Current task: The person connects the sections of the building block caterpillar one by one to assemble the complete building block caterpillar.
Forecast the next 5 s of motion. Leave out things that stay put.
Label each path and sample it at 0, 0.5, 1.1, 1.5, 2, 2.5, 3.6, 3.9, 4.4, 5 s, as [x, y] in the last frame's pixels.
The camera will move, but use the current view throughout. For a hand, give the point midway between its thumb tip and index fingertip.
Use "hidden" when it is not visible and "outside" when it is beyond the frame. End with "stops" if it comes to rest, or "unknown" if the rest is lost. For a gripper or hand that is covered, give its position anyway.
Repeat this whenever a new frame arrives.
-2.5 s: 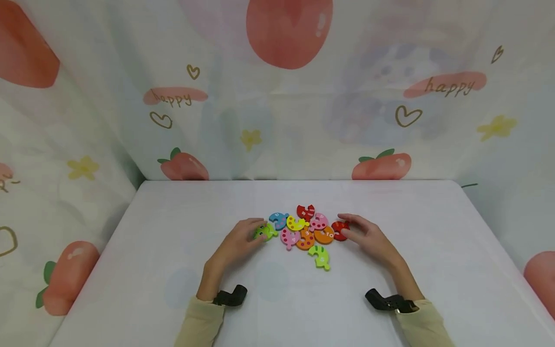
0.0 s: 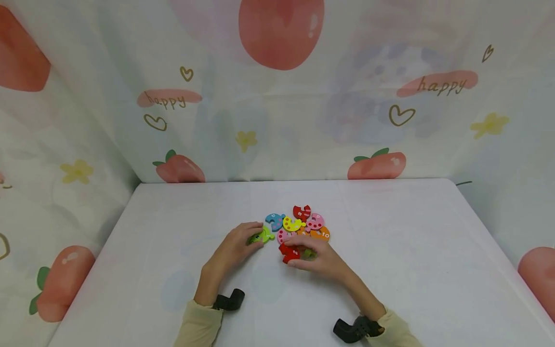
red dotted caterpillar block: [290, 253] [277, 269] [279, 253] [281, 232] [283, 234] [278, 242] stops
orange dotted caterpillar block: [302, 235] [302, 235] [306, 232] [309, 217] stops
pink dotted caterpillar block: [285, 236] [285, 236] [290, 228] [295, 211] stops
green caterpillar body block: [312, 254] [312, 254] [324, 244] [326, 230] stops
yellow dotted caterpillar block: [292, 225] [292, 225] [295, 216] [299, 202] stops
red caterpillar block with white markings: [302, 212] [302, 212] [302, 207] [308, 196] stops
pink caterpillar block with many dots: [315, 222] [315, 222] [316, 215] [320, 205] stops
orange caterpillar tail block: [321, 234] [321, 234] [324, 227] [328, 215] stops
right hand: [297, 253] [283, 267] [286, 253] [287, 233] [288, 235] [283, 241] stops

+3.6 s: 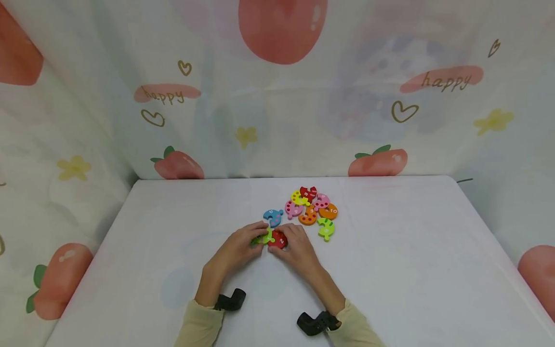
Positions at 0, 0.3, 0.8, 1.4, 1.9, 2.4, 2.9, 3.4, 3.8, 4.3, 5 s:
green caterpillar head block: [263, 236] [263, 237] [264, 237] [262, 235] [255, 232] [255, 232] [255, 231] [253, 231] [254, 231] [253, 231] [248, 223]
red dotted caterpillar block: [277, 240] [277, 239] [277, 239] [276, 239] [268, 237] [269, 236] [269, 237] [267, 239] [267, 239] [266, 241] [258, 236]
orange dotted caterpillar block: [308, 217] [308, 217] [308, 217] [308, 217] [308, 217] [308, 217] [308, 217] [308, 217] [310, 214] [307, 217] [296, 226]
right hand: [282, 238] [280, 237] [281, 237] [284, 238] [286, 233] [288, 232] [289, 231] [289, 232] [302, 222] [311, 220] [301, 231]

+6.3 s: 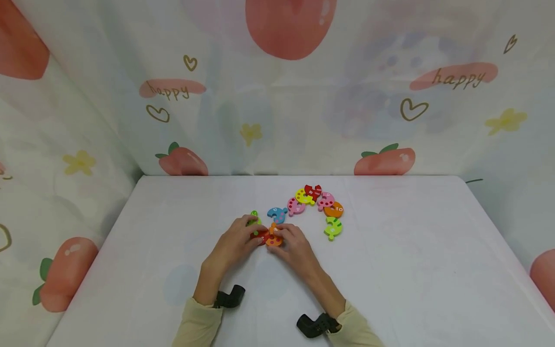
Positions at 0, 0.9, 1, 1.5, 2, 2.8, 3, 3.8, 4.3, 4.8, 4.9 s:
pink dotted caterpillar block: [296, 206] [296, 206] [296, 206] [296, 206] [296, 206] [296, 206] [296, 206] [296, 206] [299, 215] [299, 228] [299, 227]
right hand: [281, 240] [280, 241] [280, 241] [285, 237] [298, 225] [301, 222] [302, 222] [297, 221] [300, 223] stops

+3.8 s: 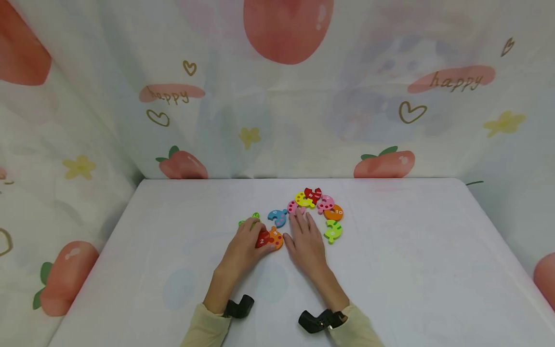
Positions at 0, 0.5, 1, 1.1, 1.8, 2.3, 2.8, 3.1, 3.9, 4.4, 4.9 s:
green caterpillar head block: [251, 223] [251, 223] [252, 223] [252, 223] [253, 224] [254, 224] [252, 225] [254, 223] [267, 209] [264, 220] [264, 218]
red dotted caterpillar block: [262, 237] [262, 237] [262, 237] [262, 238] [261, 240] [261, 241] [259, 242] [260, 240] [271, 226] [264, 238] [262, 238]
orange dotted caterpillar block: [274, 240] [274, 240] [274, 241] [274, 242] [273, 245] [273, 245] [270, 247] [271, 245] [282, 230] [275, 245] [271, 244]
pink dotted caterpillar block: [296, 209] [299, 218] [299, 231] [299, 230] [297, 228] [291, 228] [281, 232] [283, 229] [297, 221] [290, 228] [283, 233]
left hand: [281, 238] [281, 237] [282, 239] [284, 239] [283, 243] [283, 242] [280, 245] [281, 242] [291, 229] [284, 244] [285, 244]
right hand: [297, 225] [300, 226] [303, 229] [303, 227] [300, 226] [295, 226] [288, 232] [291, 228] [305, 221] [298, 227] [291, 232]

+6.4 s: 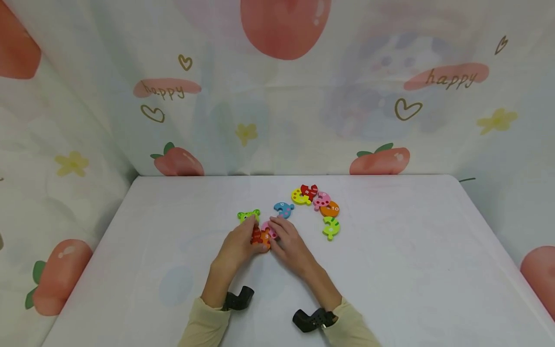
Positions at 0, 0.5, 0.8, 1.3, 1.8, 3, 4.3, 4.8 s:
right hand: [278, 232] [277, 230] [277, 230] [276, 233] [290, 218] [298, 218] [337, 219] [333, 226]

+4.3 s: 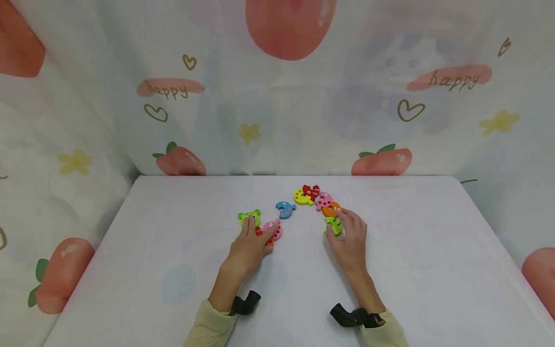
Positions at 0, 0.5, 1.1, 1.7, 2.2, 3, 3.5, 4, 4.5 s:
green caterpillar body block: [334, 226] [332, 226] [328, 228] [326, 230] [320, 230] [318, 232] [315, 232] [291, 229] [285, 225]
right hand: [339, 219] [335, 227] [333, 225] [332, 227] [325, 230] [322, 230] [319, 232] [296, 229] [289, 226]

